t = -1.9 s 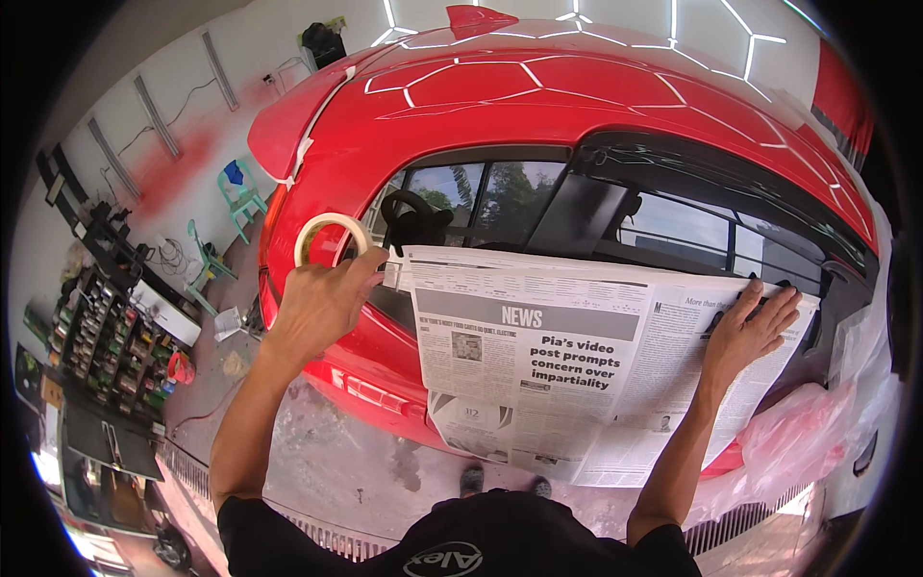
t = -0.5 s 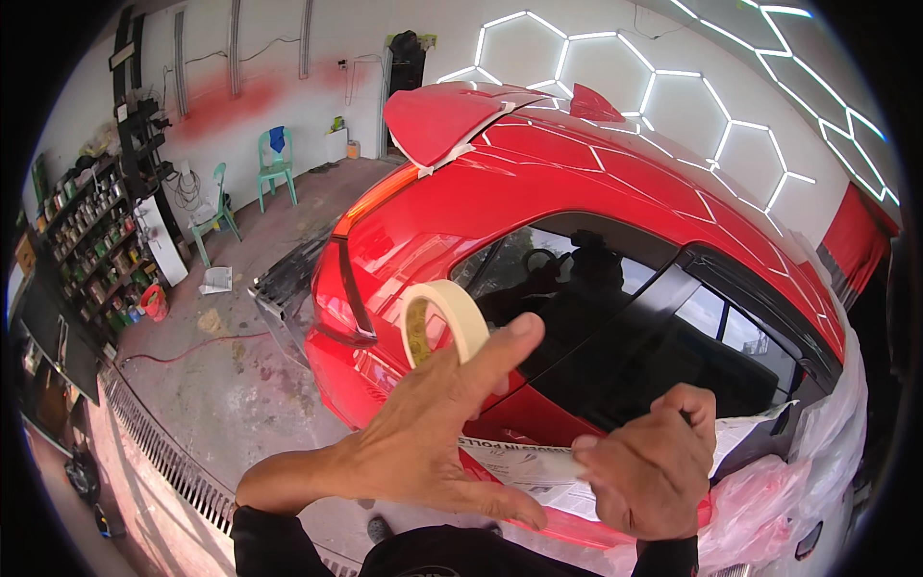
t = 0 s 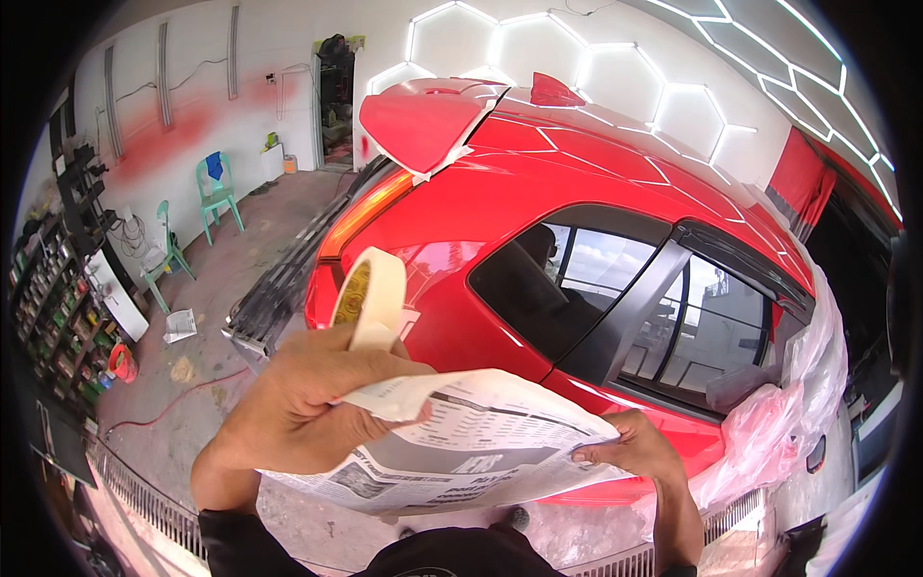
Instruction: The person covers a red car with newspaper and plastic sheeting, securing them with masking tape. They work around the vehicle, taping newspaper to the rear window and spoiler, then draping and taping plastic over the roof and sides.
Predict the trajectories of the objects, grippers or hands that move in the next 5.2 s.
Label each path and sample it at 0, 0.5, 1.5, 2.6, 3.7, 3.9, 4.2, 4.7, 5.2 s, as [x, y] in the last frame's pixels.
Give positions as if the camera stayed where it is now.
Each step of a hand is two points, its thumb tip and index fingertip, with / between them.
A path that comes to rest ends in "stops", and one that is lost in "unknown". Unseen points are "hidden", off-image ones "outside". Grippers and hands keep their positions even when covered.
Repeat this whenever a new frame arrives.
newspaper sheet with NEWS headline: [461, 454] [501, 337] [545, 204] [548, 185] [553, 188] [554, 188] [559, 191] [543, 166] [534, 177]
roll of masking tape: [369, 300] [274, 280] [398, 220] [420, 207] [424, 207] [424, 208] [422, 212] [416, 225] [405, 219]
left hand: [411, 422]/[428, 378] [291, 305]/[302, 297] [441, 224]/[439, 228] [458, 208]/[454, 186] [460, 212]/[466, 192] [461, 212]/[466, 193] [456, 219]/[461, 199] [449, 238]/[453, 214] [442, 232]/[451, 206]
right hand: [577, 458]/[577, 442] [690, 205]/[690, 210] [516, 83]/[527, 86] [514, 88]/[524, 81] [510, 106]/[517, 103] [511, 106]/[516, 101] [513, 103]/[519, 99] [502, 98]/[516, 98] [479, 160]/[485, 150]

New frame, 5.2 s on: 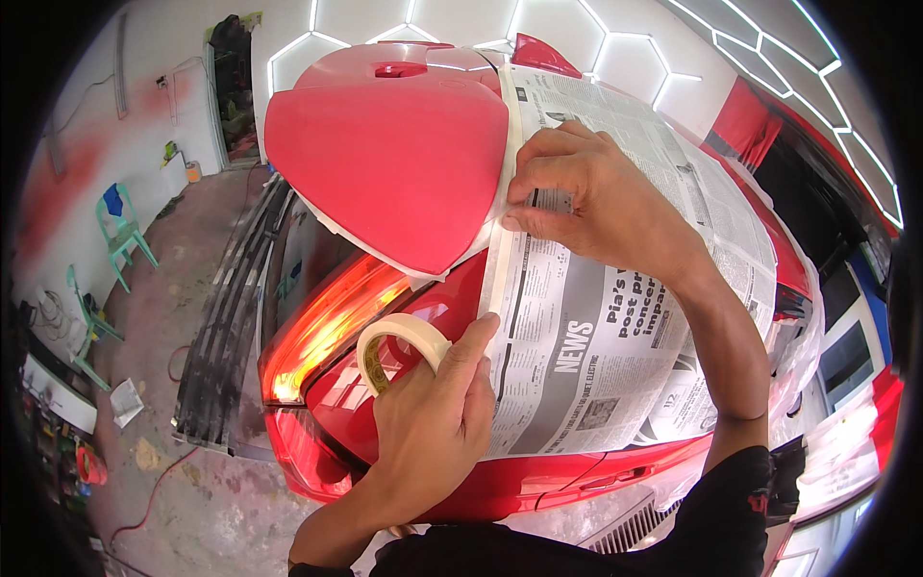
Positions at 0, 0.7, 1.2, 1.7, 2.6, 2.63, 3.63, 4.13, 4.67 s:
newspaper sheet with NEWS headline: [635, 281] [649, 265] [645, 261] [643, 266] [621, 279] [621, 279] [620, 272] [623, 278] [618, 268]
roll of masking tape: [405, 358] [395, 337] [384, 314] [371, 308] [346, 306] [345, 306] [331, 328] [327, 329] [319, 337]
left hand: [477, 372]/[485, 325] [466, 358]/[477, 301] [456, 344]/[474, 293] [435, 325]/[462, 294] [410, 323]/[440, 293] [410, 322]/[440, 292] [406, 324]/[435, 287] [403, 324]/[427, 292] [411, 342]/[412, 318]
right hand: [517, 224]/[524, 202] [510, 250]/[521, 218] [522, 243]/[522, 224] [510, 260]/[512, 238] [486, 270]/[503, 240] [485, 270]/[502, 243] [483, 313]/[474, 263] [469, 317]/[472, 263] [466, 318]/[465, 279]

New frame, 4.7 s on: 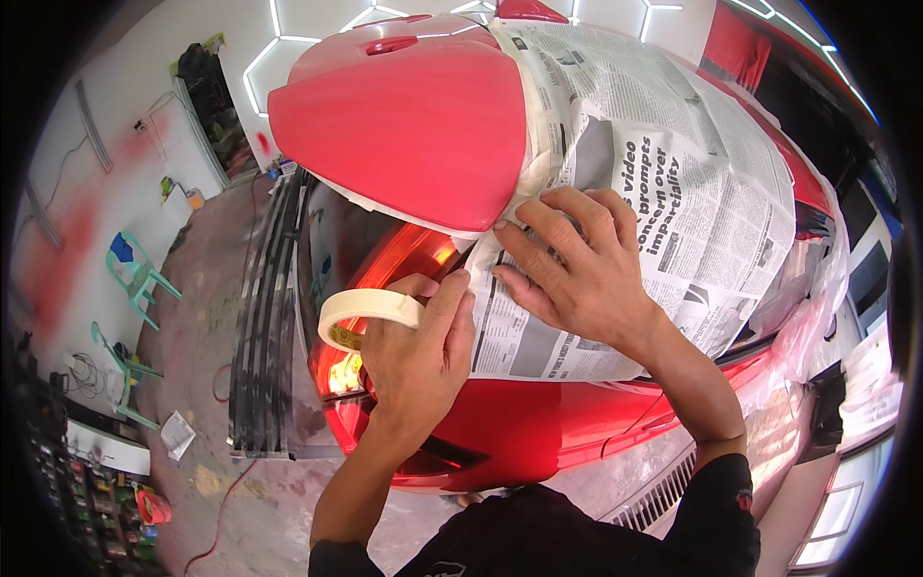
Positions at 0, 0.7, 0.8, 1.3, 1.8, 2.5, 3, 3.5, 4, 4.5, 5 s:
roll of masking tape: [369, 319] [377, 294] [374, 293] [360, 305] [636, 278] [580, 373] [448, 502] [360, 559] [426, 530] [506, 483] [587, 421]
translucent plastic sheeting: [808, 317] [808, 317] [808, 317] [808, 317] [808, 317] [808, 317] [808, 317] [808, 317] [808, 317] [870, 315] [804, 260]
left hand: [462, 305]/[461, 281] [458, 301]/[470, 255] [456, 299]/[467, 257] [446, 324]/[444, 255] [633, 342]/[640, 219] [589, 407]/[600, 394] [479, 511]/[474, 505] [378, 562]/[384, 561] [390, 537]/[381, 530] [547, 486]/[519, 477] [605, 431]/[590, 425]
right hand: [513, 271]/[507, 232] [515, 281]/[493, 245] [523, 285]/[500, 248] [533, 297]/[526, 226] [693, 362]/[706, 337] [782, 186]/[779, 189] [786, 180]/[790, 183] [654, 287]/[665, 246] [822, 258]/[817, 255] [825, 237]/[822, 234] [794, 167]/[781, 171]

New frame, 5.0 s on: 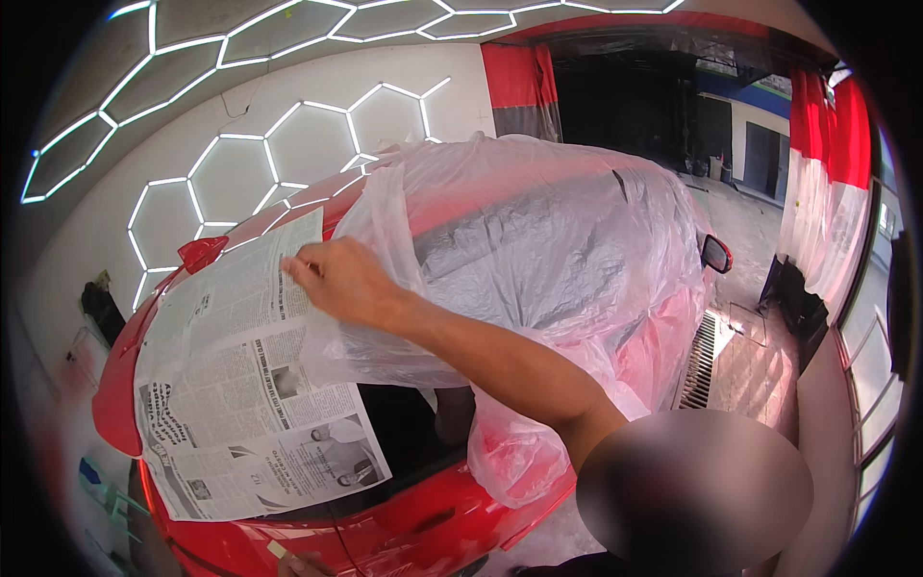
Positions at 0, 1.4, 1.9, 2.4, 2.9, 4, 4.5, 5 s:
roll of masking tape: [277, 551] [180, 494] [246, 563] outside outside outside outside outside
translucent plastic sheeting: [541, 267] [392, 376] [396, 453] [360, 468] [315, 425] [327, 501] [331, 501] [323, 518]
left hand: [290, 559]/[304, 555] [185, 476]/[201, 463] [259, 541]/[260, 535] [249, 552]/[242, 546] outside/[236, 574] outside outside [253, 576]/[263, 576]
right hand: [296, 255]/[310, 264] [351, 515]/[329, 449] outside [228, 286]/[257, 274] [182, 283]/[188, 270] [205, 497]/[171, 485] [237, 540]/[240, 531] [240, 576]/[230, 569]

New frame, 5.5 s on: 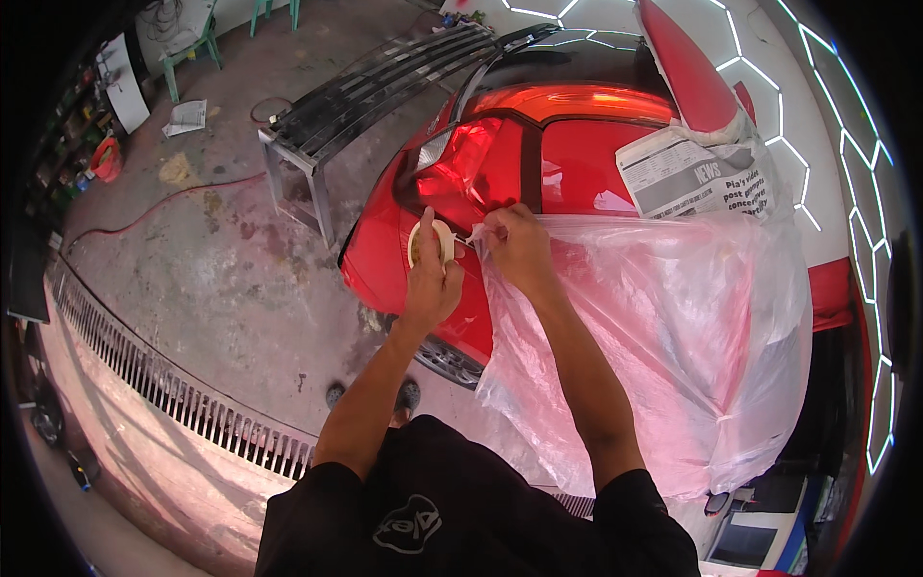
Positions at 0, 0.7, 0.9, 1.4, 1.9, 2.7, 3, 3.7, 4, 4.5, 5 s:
roll of masking tape: [430, 245] [447, 273] [445, 254] [421, 226] [350, 280] [470, 258] [669, 187] [796, 190] [755, 165] [748, 165] [238, 330]
translucent plastic sheeting: [663, 339] [690, 337] [693, 336] [707, 345] [727, 361] [718, 317] [757, 316] [757, 316] [752, 312] [708, 206] [708, 206]
left hand: [447, 264]/[423, 212] [467, 235]/[460, 242] [462, 223]/[454, 233] [450, 227]/[443, 230] [365, 288]/[364, 269] [494, 268]/[473, 233] [657, 225]/[676, 158] [794, 217]/[803, 214] [759, 212]/[770, 197] [750, 224]/[763, 205] [278, 314]/[258, 285]
right hand: [485, 232]/[489, 221] [483, 229]/[489, 226] [473, 223]/[488, 207] [458, 223]/[480, 199] [525, 179]/[544, 178] [756, 161]/[753, 160] [789, 179]/[777, 164] [832, 199]/[827, 198] [767, 160]/[766, 159] [749, 157]/[754, 145] [760, 12]/[757, 17]

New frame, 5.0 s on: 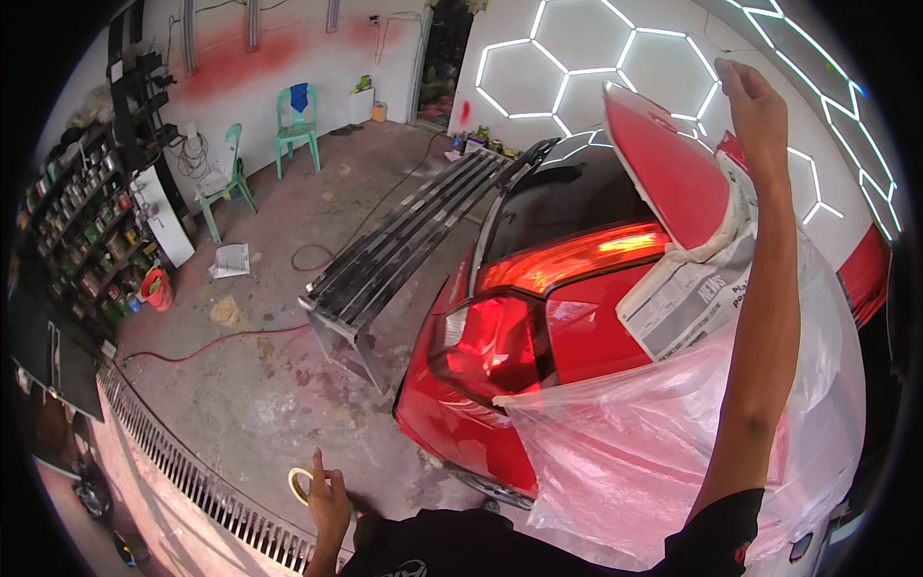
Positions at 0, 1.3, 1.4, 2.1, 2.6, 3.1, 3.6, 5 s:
roll of masking tape: [303, 486] hidden hidden hidden hidden hidden hidden [688, 238]
left hand: [337, 474]/[318, 450] [217, 321]/[216, 326] [227, 265]/[226, 270] [323, 177]/[318, 179] [387, 164]/[383, 166] [467, 132]/[464, 135] [521, 153]/[519, 156] [687, 240]/[684, 243]
right hand: [719, 62]/[718, 66] [286, 237]/[284, 237] [299, 221]/[298, 221] [399, 181]/[399, 189] [465, 134]/[465, 139] [513, 129]/[512, 134] [588, 148]/[587, 153] [678, 219]/[673, 233]

